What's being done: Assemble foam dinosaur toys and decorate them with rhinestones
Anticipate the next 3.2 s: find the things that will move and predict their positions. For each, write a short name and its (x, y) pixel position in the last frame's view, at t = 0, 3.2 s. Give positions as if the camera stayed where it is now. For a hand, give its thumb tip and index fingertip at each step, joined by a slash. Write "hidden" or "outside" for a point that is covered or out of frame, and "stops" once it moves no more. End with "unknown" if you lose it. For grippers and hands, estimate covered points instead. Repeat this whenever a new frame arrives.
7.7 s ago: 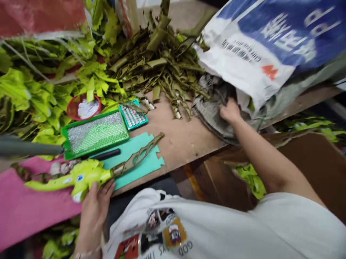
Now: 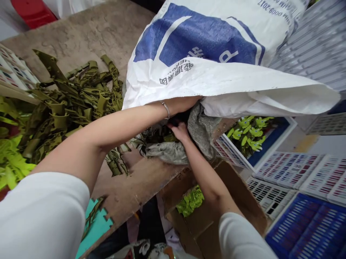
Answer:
white and blue PP sack: (214, 54) (190, 70)
grey woven sack: (184, 140) (175, 161)
bunch of short olive plastic pieces: (161, 133) (132, 179)
right hand: (167, 120)/(169, 118) (166, 145)/(169, 139)

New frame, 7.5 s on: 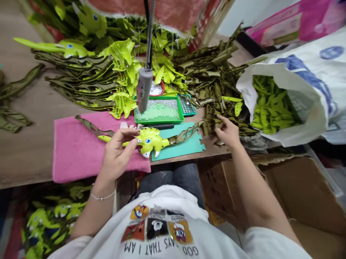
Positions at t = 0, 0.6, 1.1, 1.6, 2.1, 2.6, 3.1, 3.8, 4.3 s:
lime and olive dinosaur toy bow: (151, 141) (151, 141) (151, 141) (152, 140) (146, 139) (147, 141) (148, 140) (141, 143) (140, 141)
olive plastic handle cover: hidden hidden (191, 159) (174, 139) (170, 140) (170, 141) (171, 142) (165, 141) (166, 138)
lime curved plastic horn piece: (231, 99) (231, 99) (231, 99) (231, 99) (231, 99) (231, 99) (231, 99) (234, 96) (212, 122)
left hand: (138, 140)/(138, 133) (157, 154)/(156, 149) (184, 159)/(177, 160) (155, 146)/(153, 138) (169, 149)/(166, 131) (166, 143)/(168, 131) (166, 141)/(168, 131) (164, 144)/(166, 141) (166, 141)/(171, 132)
right hand: (215, 128)/(214, 116) (212, 123)/(221, 112) (189, 172)/(186, 161) (173, 143)/(168, 139) (173, 144)/(171, 133) (177, 138)/(173, 138) (176, 136)/(171, 137) (240, 95)/(242, 99) (218, 127)/(219, 126)

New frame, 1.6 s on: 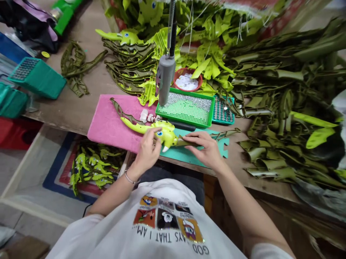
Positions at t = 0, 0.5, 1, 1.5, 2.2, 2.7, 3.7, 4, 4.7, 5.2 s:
lime and olive dinosaur toy bow: (165, 134) (161, 131) (160, 133) (161, 133) (155, 133) stops
olive plastic handle cover: (187, 142) (182, 141) (182, 141) (184, 143) (178, 140) (179, 137) (185, 141) (184, 147) stops
lime curved plastic horn piece: (312, 119) (312, 119) (312, 119) (312, 119) (317, 116) (247, 139) (210, 149) (201, 145) (204, 146) (204, 146)
left hand: (162, 140)/(165, 131) (178, 150)/(182, 129) (178, 142)/(185, 131) (178, 140)/(185, 131) (175, 142)/(179, 141) (178, 140)/(187, 132) (186, 148)/(184, 138) (188, 154)/(183, 141) (186, 159)/(183, 141) (184, 157)/(183, 142)
right hand: (185, 145)/(181, 139) (184, 146)/(186, 134) (189, 141)/(186, 140) (189, 139)/(185, 138) (335, 117)/(336, 125) (256, 149)/(258, 149) (211, 148)/(213, 140) (192, 150)/(193, 141) (191, 152)/(196, 143) (190, 152)/(194, 141)

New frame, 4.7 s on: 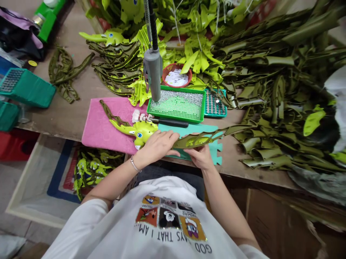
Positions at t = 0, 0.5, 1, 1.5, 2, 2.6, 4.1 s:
left hand: (180, 156)/(175, 139) (178, 154)/(176, 139) (180, 158)/(176, 139) (179, 154)/(177, 139) (173, 148)/(174, 141) (182, 145)/(177, 138) (186, 132)/(181, 136)
right hand: (184, 149)/(189, 139) (183, 149)/(187, 138) (183, 149)/(187, 141) (184, 149)/(188, 140) (193, 141)/(197, 134) (291, 138)/(285, 133) (194, 142)/(192, 136)

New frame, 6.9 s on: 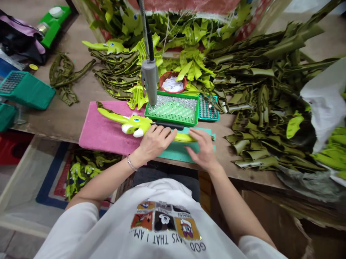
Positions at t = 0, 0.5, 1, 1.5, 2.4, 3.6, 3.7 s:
lime and olive dinosaur toy bow: (139, 125) (139, 128) (138, 137) (157, 140) (166, 139) stops
lime curved plastic horn piece: (185, 137) (184, 141) (176, 146) (195, 142) (200, 136) stops
left hand: (171, 135)/(176, 130) (192, 141)/(192, 137) (164, 145)/(173, 135) (140, 141)/(148, 131) (177, 111)/(177, 104) (155, 137)/(159, 133) (155, 142)/(159, 138)
right hand: (186, 144)/(187, 133) (196, 143)/(192, 139) (191, 147)/(185, 137) (202, 146)/(194, 138) (186, 105)/(182, 105) (180, 137)/(176, 137) (179, 137)/(176, 138)

